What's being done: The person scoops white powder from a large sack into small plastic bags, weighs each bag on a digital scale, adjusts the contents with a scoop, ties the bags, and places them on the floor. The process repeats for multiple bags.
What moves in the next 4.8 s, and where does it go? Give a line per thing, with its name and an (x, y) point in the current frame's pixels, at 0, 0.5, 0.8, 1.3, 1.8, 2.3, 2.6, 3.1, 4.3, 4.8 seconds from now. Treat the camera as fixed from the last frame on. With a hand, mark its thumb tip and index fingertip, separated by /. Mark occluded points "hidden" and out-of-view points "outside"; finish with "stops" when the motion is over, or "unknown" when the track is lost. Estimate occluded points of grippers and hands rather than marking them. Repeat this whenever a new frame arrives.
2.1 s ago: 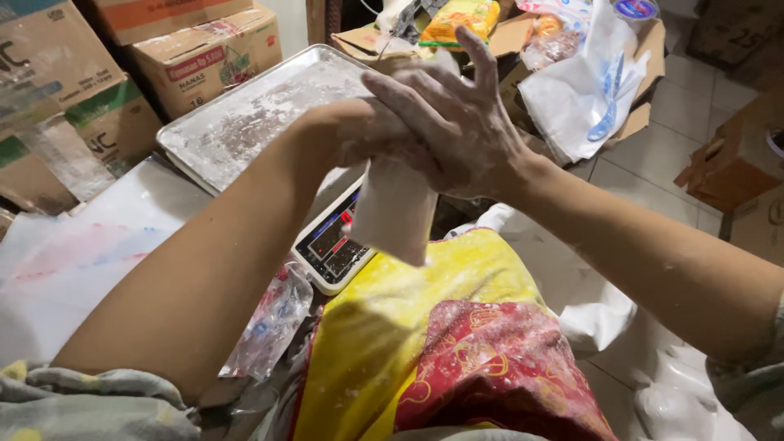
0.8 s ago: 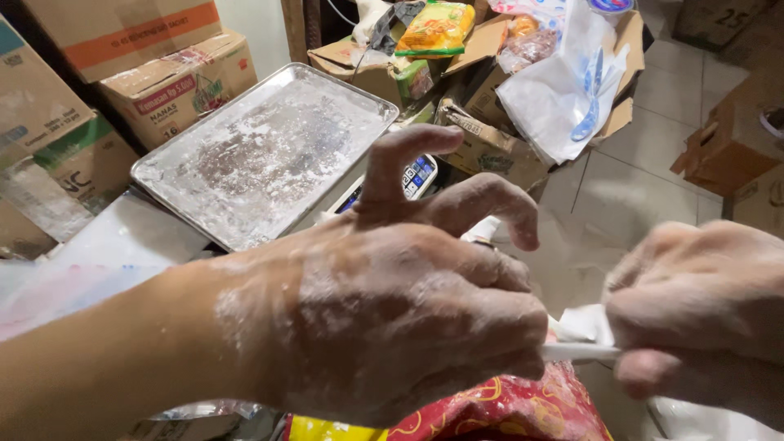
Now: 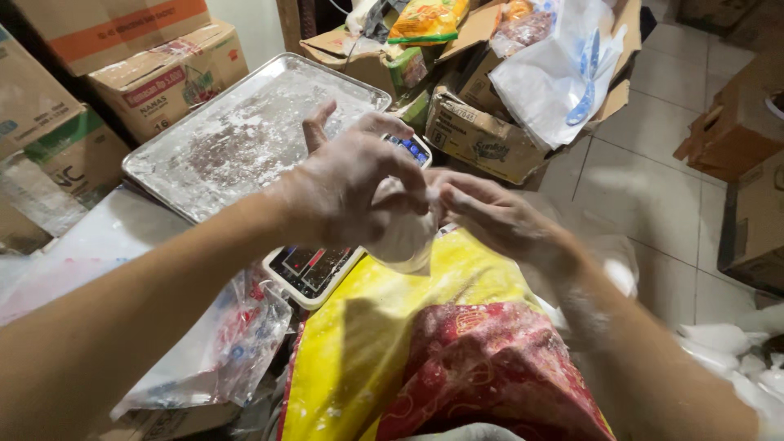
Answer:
small plastic bag of white powder: (402, 233) (448, 150) (398, 165) (366, 266) (373, 281) (370, 279) (352, 285) (346, 283) stops
left hand: (402, 211)/(419, 207) (394, 132)/(401, 133) (377, 149)/(389, 150) (380, 217)/(384, 205) (359, 232)/(355, 227) (353, 248)/(348, 215) (333, 233)/(340, 221) (324, 222)/(312, 216) (343, 229)/(339, 223) (329, 215)/(328, 218)
right hand: (447, 188)/(417, 192) (387, 173)/(379, 165) (385, 173)/(381, 179) (401, 200)/(391, 213) (366, 206)/(361, 222) (350, 233)/(355, 225) (348, 234)/(349, 225) (335, 225)/(340, 223) (358, 236)/(352, 218) (344, 239)/(344, 224)

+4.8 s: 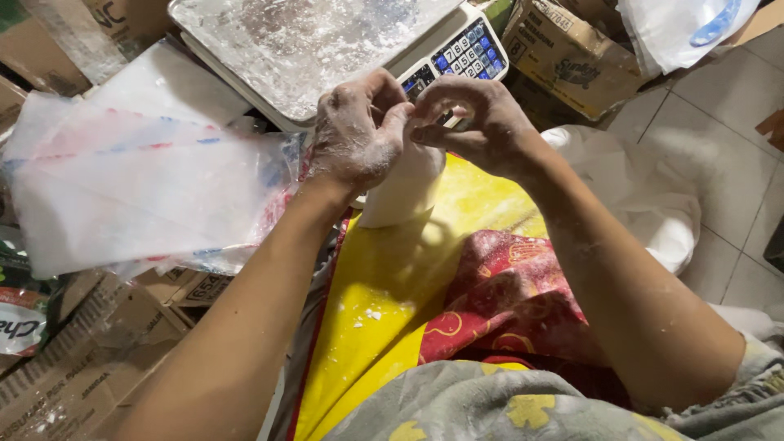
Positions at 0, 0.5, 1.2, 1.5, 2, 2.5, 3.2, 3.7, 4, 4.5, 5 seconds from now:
small plastic bag of white powder: (403, 184) (411, 188) (400, 190) (404, 184) (408, 181) (464, 155) (631, 223) (707, 326) (716, 405) outside outside
left hand: (403, 106)/(400, 109) (409, 107)/(397, 107) (414, 122)/(413, 115) (414, 119)/(420, 118) (415, 128)/(426, 129) (466, 60)/(480, 82) (692, 131)/(693, 147) (762, 302)/(712, 269) (755, 405)/(706, 354) outside outside
right hand: (414, 138)/(417, 120) (404, 128)/(409, 125) (413, 100)/(408, 121) (428, 92)/(418, 122) (441, 95)/(431, 125) (475, 180)/(475, 113) (657, 248)/(657, 186) (740, 331)/(707, 308) (745, 407)/(703, 381) outside outside

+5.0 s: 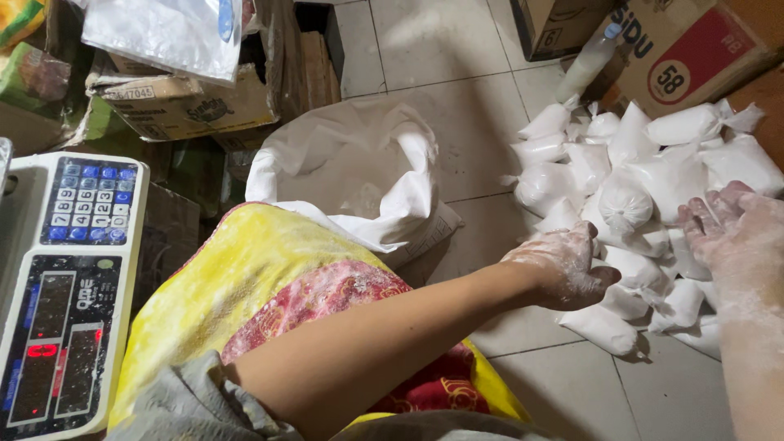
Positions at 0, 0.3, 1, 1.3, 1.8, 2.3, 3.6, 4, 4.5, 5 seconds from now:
left hand: (615, 279)/(585, 243) (611, 273)/(579, 233) (549, 248)/(544, 221) (508, 224)/(488, 246) (357, 233)/(365, 211) (206, 326)/(177, 295) (123, 381)/(48, 379) (132, 369)/(117, 337) (123, 289)/(68, 272) (123, 260)/(72, 255)
right hand: (739, 199)/(730, 195) (739, 194)/(731, 188) (695, 190)/(696, 183) (635, 176)/(638, 177) (526, 140)/(507, 174) (241, 243)/(233, 248) (172, 255)/(159, 290) (172, 266)/(156, 303) (198, 216)/(181, 252) (216, 186)/(179, 222)

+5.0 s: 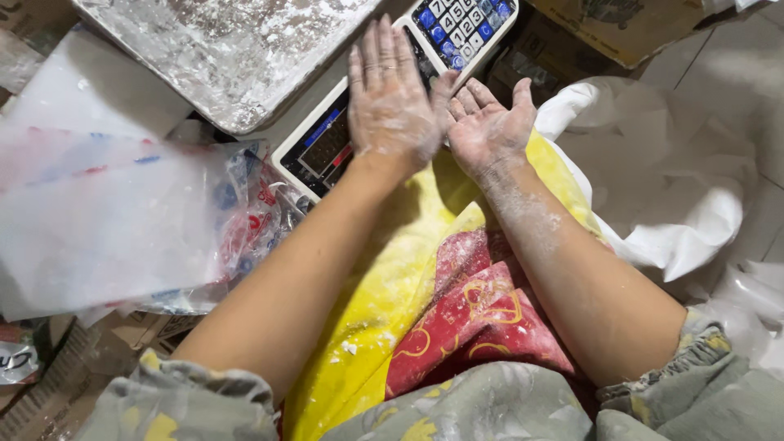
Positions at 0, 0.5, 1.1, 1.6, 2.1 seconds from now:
left hand: (451, 83)/(407, 35) (487, 75)/(449, 32) (512, 103)/(521, 73) unknown
right hand: (530, 77)/(465, 77) (550, 61)/(481, 57) (559, 57)/(498, 53) (575, 44)/(497, 34) (592, 48)/(520, 29)

